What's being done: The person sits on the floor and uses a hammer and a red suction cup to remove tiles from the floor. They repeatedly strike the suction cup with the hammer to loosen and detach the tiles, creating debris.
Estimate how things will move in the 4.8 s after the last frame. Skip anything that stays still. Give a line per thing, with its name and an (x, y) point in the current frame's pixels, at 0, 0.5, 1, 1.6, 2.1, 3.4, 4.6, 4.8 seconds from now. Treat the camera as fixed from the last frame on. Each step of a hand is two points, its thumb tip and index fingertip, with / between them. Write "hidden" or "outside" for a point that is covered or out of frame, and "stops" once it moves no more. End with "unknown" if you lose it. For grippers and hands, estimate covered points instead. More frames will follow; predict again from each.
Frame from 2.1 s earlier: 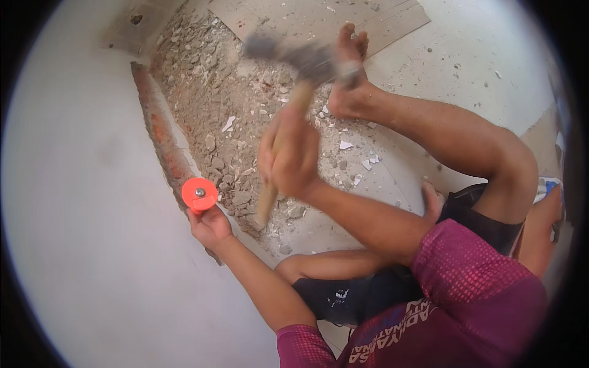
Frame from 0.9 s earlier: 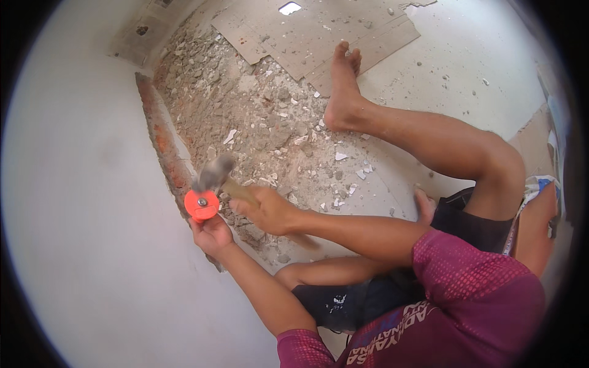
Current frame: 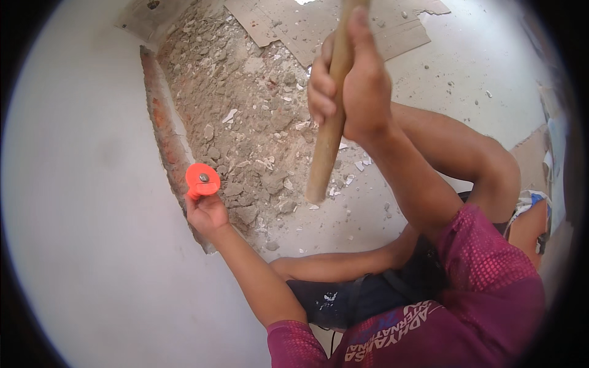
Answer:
wooden-handled ball-peen hammer: (340, 69) (323, 139) (328, 122) (262, 155) (316, 144) (338, 93) (294, 139) (339, 86)
chisel with red-orange round hand guard: (202, 181) (194, 185) (191, 184) (220, 181) (240, 193) (212, 172) (210, 172) (220, 169)
left hand: (184, 196)/(190, 185) (179, 197)/(183, 184) (176, 191)/(182, 177) (202, 183)/(210, 176) (219, 193)/(230, 183) (194, 171)/(200, 167) (194, 175)/(200, 168) (199, 169)/(206, 163)
right hand: (362, 18)/(326, 57) (317, 142)/(322, 164) (328, 130)/(323, 151) (263, 166)/(276, 167) (319, 169)/(332, 162) (340, 102)/(333, 123) (294, 145)/(295, 161) (333, 93)/(331, 119)

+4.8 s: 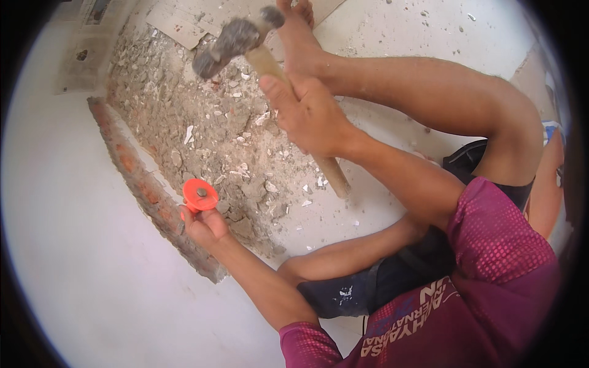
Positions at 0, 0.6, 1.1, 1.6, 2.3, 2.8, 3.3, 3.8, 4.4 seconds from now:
wooden-handled ball-peen hammer: (271, 72) (299, 75) (207, 187) (209, 185) (266, 146) (273, 121) (211, 214) (211, 205) (248, 174)
chisel with red-orange round hand guard: (199, 197) (185, 201) (186, 199) (175, 214) (228, 205) (190, 228) (185, 219) (193, 217) (201, 215)
left hand: (179, 207)/(184, 196) (169, 214)/(172, 200) (170, 213)/(173, 200) (162, 225)/(161, 212) (209, 217)/(210, 204) (178, 240)/(177, 226) (171, 239)/(171, 224) (181, 233)/(181, 219) (188, 230)/(190, 216)

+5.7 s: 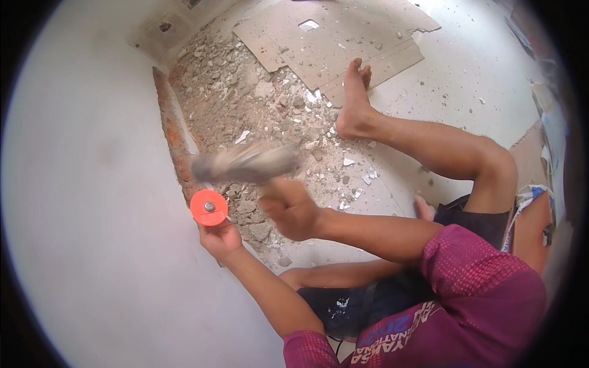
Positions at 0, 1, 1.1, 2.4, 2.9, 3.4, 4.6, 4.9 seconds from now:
wooden-handled ball-peen hammer: (269, 184) (269, 183) (251, 212) (300, 134) (307, 171) (355, 138) (251, 232) (255, 221)
chisel with red-orange round hand guard: (209, 209) (205, 210) (202, 210) (212, 218) (211, 219) (250, 217) (210, 217) (217, 237)
left hand: (198, 217)/(200, 203) (195, 220)/(197, 207) (196, 219)/(198, 205) (200, 226)/(201, 213) (200, 229)/(200, 217) (229, 222)/(237, 212) (203, 231)/(203, 218) (207, 237)/(206, 223)
right hand: (277, 193)/(271, 191) (269, 203)/(269, 202) (256, 223)/(264, 216) (296, 147)/(301, 166) (301, 179)/(309, 191) (349, 144)/(349, 169) (257, 244)/(259, 224) (264, 259)/(272, 235)

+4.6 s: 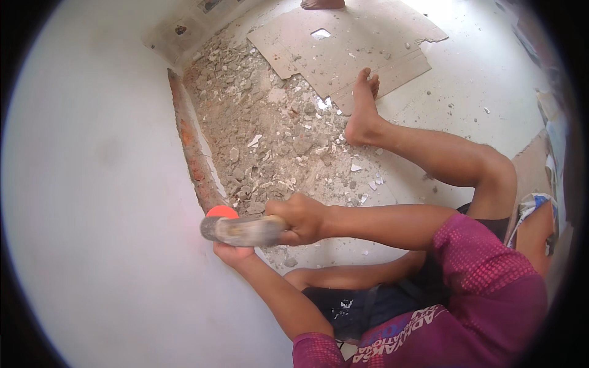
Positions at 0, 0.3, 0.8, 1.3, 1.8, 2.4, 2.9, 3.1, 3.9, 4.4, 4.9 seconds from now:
wooden-handled ball-peen hammer: (262, 227) (269, 215) (337, 196) (337, 196) (338, 193) (346, 169) (420, 157) (405, 158) (293, 225) (279, 223) (404, 161)
chisel with red-orange round hand guard: (221, 214) (227, 234) (270, 222) (253, 234) (257, 237) (256, 231) (248, 217) (231, 227) (226, 224) (228, 229) (274, 242)
left hand: (213, 228)/(214, 215) (217, 234)/(216, 220) (250, 223)/(255, 213) (233, 237)/(240, 227) (237, 241)/(245, 231) (235, 239)/(240, 231) (232, 226)/(237, 216) (217, 239)/(221, 228) (215, 237)/(215, 223) (217, 241)/(217, 228) (256, 242)/(262, 234)
right hand: (268, 239)/(271, 221) (276, 252)/(284, 230) (330, 208)/(340, 210) (330, 204)/(339, 210) (333, 203)/(339, 210) (346, 183)/(349, 173) (425, 161)/(406, 179) (433, 140)/(397, 146) (291, 239)/(298, 233) (280, 240)/(292, 233) (398, 172)/(394, 184)

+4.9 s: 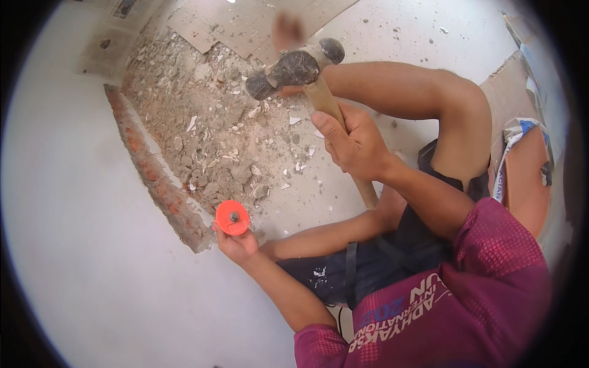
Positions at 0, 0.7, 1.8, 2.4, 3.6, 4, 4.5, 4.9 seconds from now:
wooden-handled ball-peen hammer: (325, 103) (326, 87) (238, 192) (258, 170) (355, 187) (369, 182) (375, 162) (376, 160)
chisel with red-orange round hand guard: (232, 219) (218, 210) (191, 212) (223, 209) (269, 212) (242, 180) (232, 220) (233, 212)
left hand: (214, 224)/(218, 214) (202, 222)/(205, 212) (180, 220)/(180, 208) (204, 211)/(212, 202) (256, 212)/(254, 218) (231, 168)/(227, 166) (225, 219)/(220, 225) (221, 211)/(214, 212)
right hand: (317, 118)/(322, 133) (319, 103)/(314, 121) (236, 208)/(249, 204) (256, 184)/(268, 183) (351, 210)/(363, 201) (368, 204)/(374, 195) (372, 177)/(376, 179) (372, 173)/(379, 178)

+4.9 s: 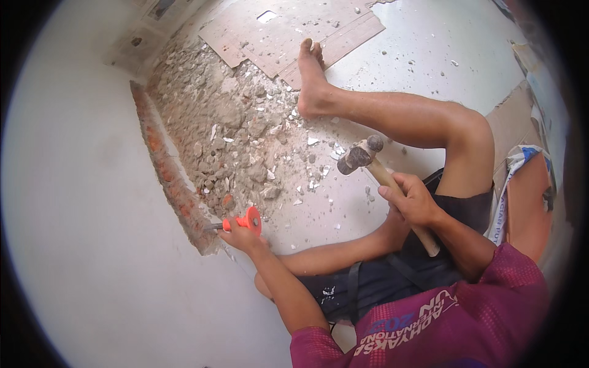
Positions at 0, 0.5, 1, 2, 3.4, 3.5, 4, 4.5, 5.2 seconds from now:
wooden-handled ball-peen hammer: (386, 179) (380, 182) (382, 182) (419, 187) (412, 165) (431, 162) (407, 194) (386, 259) (332, 201)
chisel with red-orange round hand guard: (243, 222) (229, 209) (267, 239) (259, 270) (234, 238) (229, 241) (225, 240) (224, 247) (237, 246)
left hand: (232, 218)/(224, 219) (215, 204)/(216, 209) (246, 233)/(252, 232) (232, 268)/(242, 267) (211, 245)/(221, 237) (209, 247)/(217, 237) (206, 244)/(209, 234) (205, 247)/(205, 238) (207, 249)/(219, 240)
right hand: (382, 191)/(387, 196) (378, 193)/(386, 199) (379, 191)/(386, 200) (423, 211)/(403, 213) (431, 177)/(380, 184) (447, 161)/(386, 172) (422, 253)/(344, 214) (379, 303)/(311, 263) (325, 217)/(332, 217)

